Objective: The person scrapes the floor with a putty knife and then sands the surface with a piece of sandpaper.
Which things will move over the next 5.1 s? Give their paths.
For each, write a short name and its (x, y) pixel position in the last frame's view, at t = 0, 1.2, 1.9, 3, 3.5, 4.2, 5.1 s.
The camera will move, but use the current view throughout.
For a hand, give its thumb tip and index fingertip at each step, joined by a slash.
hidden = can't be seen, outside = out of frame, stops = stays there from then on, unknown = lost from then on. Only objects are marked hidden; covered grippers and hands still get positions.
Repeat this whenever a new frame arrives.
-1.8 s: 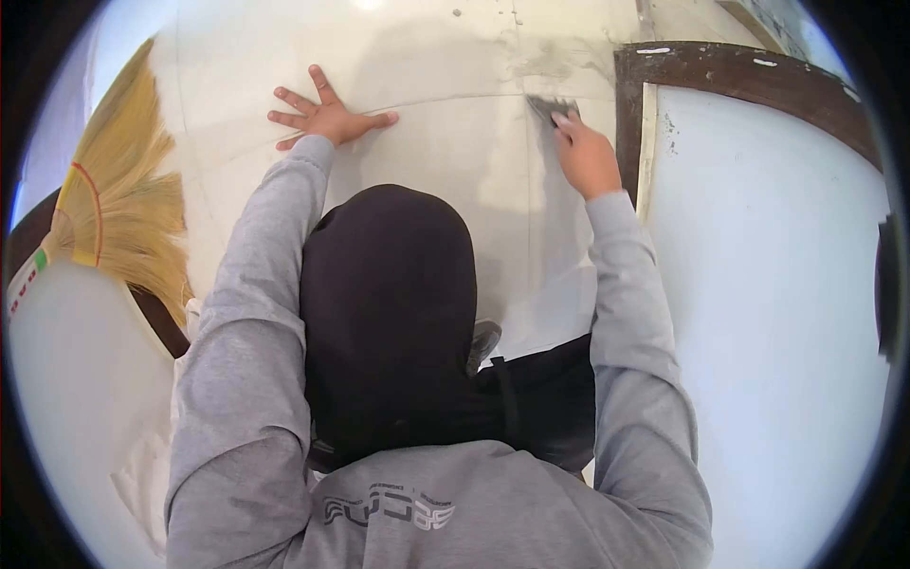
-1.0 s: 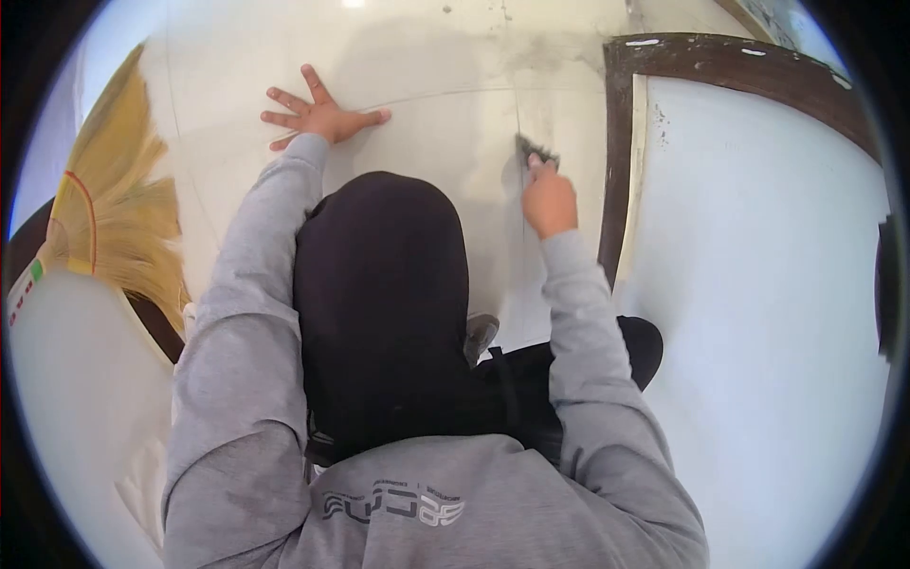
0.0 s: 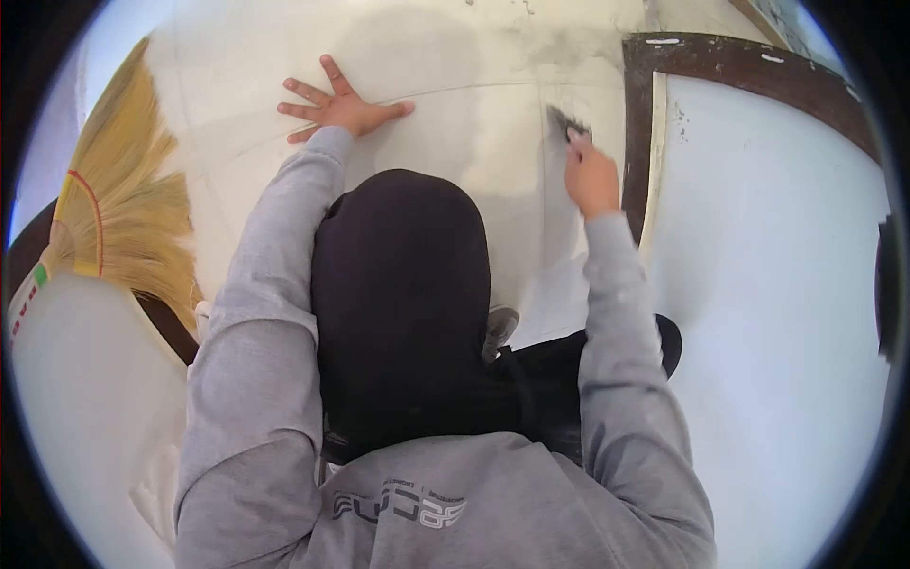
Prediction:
putty knife with black and yellow handle: (574, 134) (573, 130) (571, 152) (568, 190) (553, 201) (552, 193) (543, 198)
left hand: (410, 105)/(321, 58) (410, 105)/(323, 57) (414, 105)/(321, 59) (569, 175)/(544, 192) (546, 164)/(546, 177) (552, 152)/(544, 167) (553, 158)/(542, 170)
right hand: (570, 148)/(568, 130) (570, 149)/(567, 132) (567, 163)/(562, 146) (570, 182)/(566, 199) (558, 170)/(546, 188) (561, 156)/(542, 170) (553, 157)/(536, 167)

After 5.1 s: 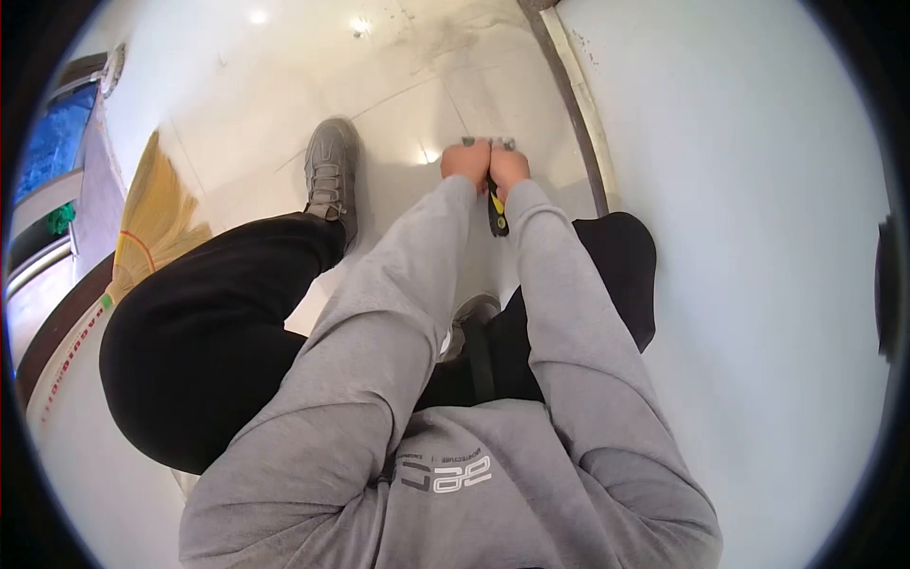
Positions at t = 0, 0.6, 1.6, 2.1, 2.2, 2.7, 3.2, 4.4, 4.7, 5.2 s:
putty knife with black and yellow handle: (492, 182) (501, 179) (504, 187) (502, 166) (500, 171) (496, 185) (498, 169) (500, 173) (499, 158) (498, 183)
left hand: (482, 141)/(479, 155) (488, 142)/(484, 155) (486, 147)/(481, 159) (487, 129)/(484, 138) (488, 158)/(483, 167) (476, 141)/(474, 157) (481, 133)/(480, 145) (487, 145)/(482, 158) (484, 116)/(484, 134) (479, 135)/(476, 150)
right hand: (492, 140)/(487, 154) (498, 151)/(488, 169) (503, 143)/(502, 158) (501, 119)/(497, 133) (496, 146)/(485, 161) (500, 144)/(498, 157) (496, 132)/(490, 149) (494, 133)/(485, 150) (492, 116)/(484, 139) (496, 135)/(493, 147)

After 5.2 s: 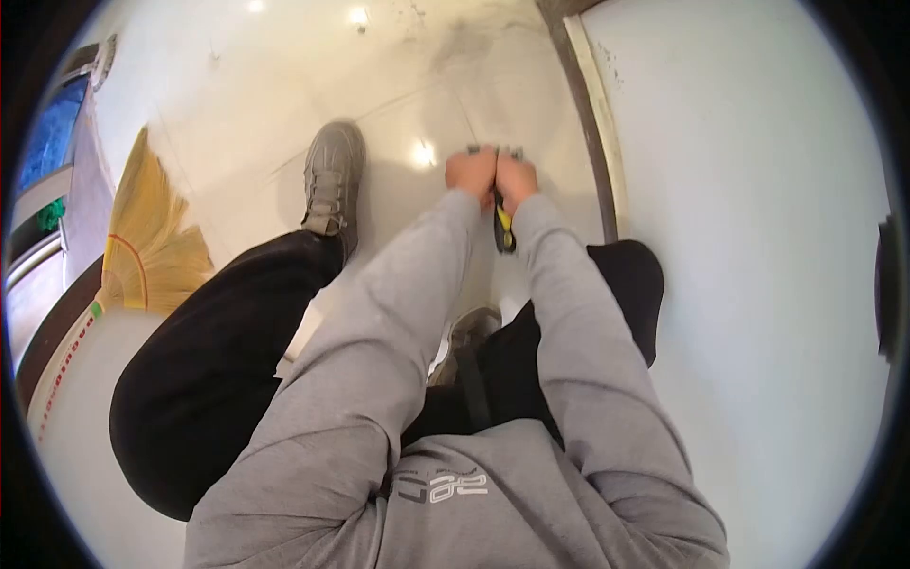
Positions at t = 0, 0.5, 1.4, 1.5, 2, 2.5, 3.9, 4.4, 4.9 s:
putty knife with black and yellow handle: (499, 196) (493, 188) (496, 183) (497, 181) (502, 175) (504, 171) (496, 171) (494, 157) (496, 175)
left hand: (483, 146)/(478, 161) (477, 144)/(473, 157) (487, 133)/(484, 147) (477, 140)/(472, 148) (484, 127)/(481, 143) (486, 128)/(480, 143) (479, 127)/(479, 141) (482, 121)/(476, 140) (473, 126)/(471, 140)
right hand: (500, 147)/(496, 158) (494, 142)/(489, 157) (500, 137)/(495, 151) (501, 134)/(502, 145) (501, 127)/(499, 144) (499, 126)/(494, 142) (491, 127)/(488, 141) (487, 114)/(479, 133) (492, 128)/(494, 141)

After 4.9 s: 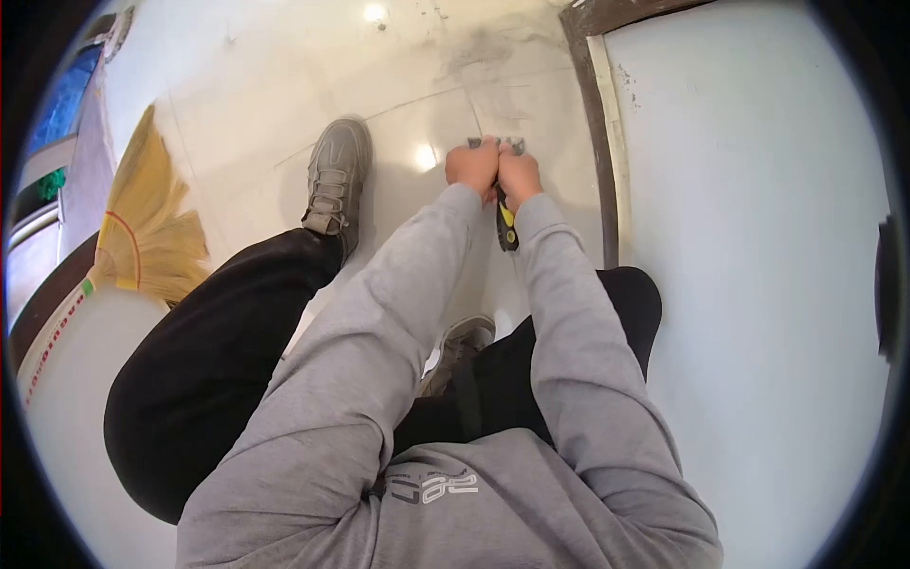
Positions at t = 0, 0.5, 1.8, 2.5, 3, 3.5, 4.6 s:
putty knife with black and yellow handle: (500, 191) (502, 194) (500, 176) (503, 170) (506, 156) (504, 183) (507, 152)
left hand: (483, 139)/(479, 153) (481, 142)/(474, 153) (489, 130)/(488, 146) (489, 128)/(483, 143) (487, 111)/(483, 128) (481, 132)/(473, 149) (449, 149)/(484, 164)
right hand: (501, 143)/(502, 156) (504, 137)/(501, 154) (500, 131)/(492, 151) (495, 129)/(488, 147) (498, 112)/(491, 132) (503, 128)/(498, 147) (516, 169)/(524, 177)

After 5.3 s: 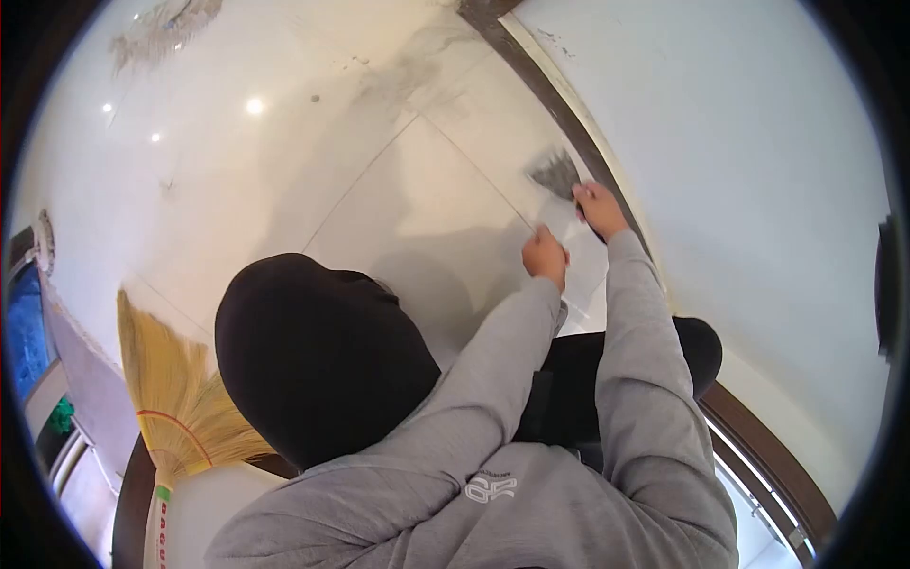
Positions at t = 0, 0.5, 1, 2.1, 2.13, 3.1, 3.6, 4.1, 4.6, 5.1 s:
putty knife with black and yellow handle: (566, 184) (485, 107) (564, 191) (602, 266) (597, 258) (555, 221) (522, 194) (476, 167) (341, 138) (287, 139)
left hand: (540, 221)/(557, 243) (538, 237)/(537, 250) (561, 254)/(560, 267) (574, 321)/(564, 324) (572, 319)/(563, 322) (593, 317)/(584, 325) (531, 253)/(542, 266) (494, 237)/(523, 247) (529, 234)/(545, 238) (548, 215)/(559, 231)
right hand: (574, 188)/(577, 199) (492, 108)/(501, 112) (570, 189)/(578, 195) (604, 275)/(606, 277) (601, 267)/(603, 269) (558, 231)/(571, 231) (528, 208)/(538, 188) (481, 180)/(479, 156) (364, 147)/(348, 129) (313, 141)/(292, 129)

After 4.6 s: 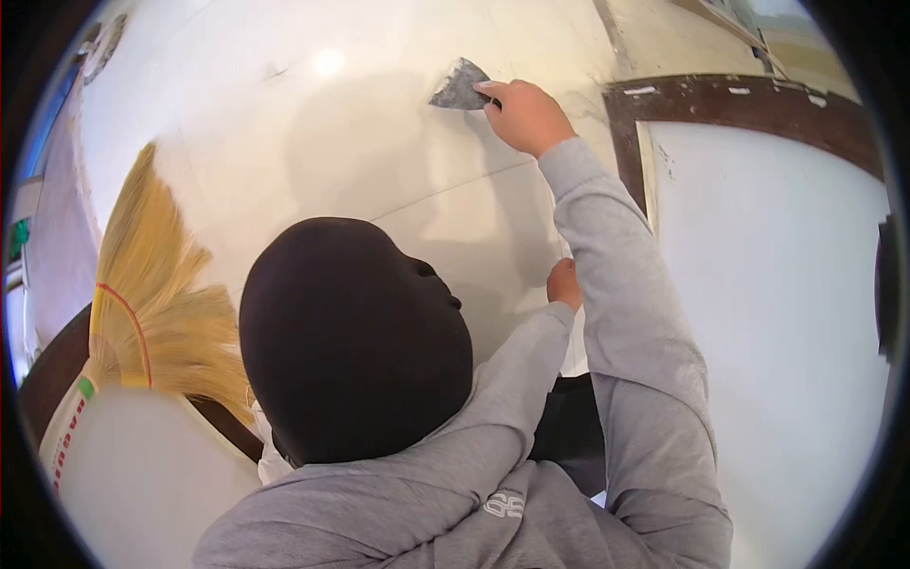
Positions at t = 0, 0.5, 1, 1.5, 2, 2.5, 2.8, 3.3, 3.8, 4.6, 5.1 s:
putty knife with black and yellow handle: (475, 91) (432, 66) (325, 74) (542, 87) (556, 114) (583, 95) (592, 91) (602, 133) (597, 149) (603, 154) (598, 132)
left hand: (565, 256)/(576, 266) (599, 236)/(604, 254) (613, 236)/(617, 254) (604, 247)/(606, 264) (577, 199)/(578, 210) (582, 216)/(581, 227) (595, 217)/(594, 228) (591, 213)/(590, 222) (585, 217)/(585, 226) (587, 207)/(591, 219) (585, 203)/(589, 215)
right hand: (494, 107)/(482, 88) (460, 78)/(441, 61) (349, 65)/(342, 68) (563, 94)/(559, 87) (574, 122)/(568, 110) (585, 112)/(589, 111) (602, 100)/(601, 99) (616, 148)/(618, 134) (603, 167)/(602, 153) (604, 166)/(608, 148) (601, 149)/(603, 131)

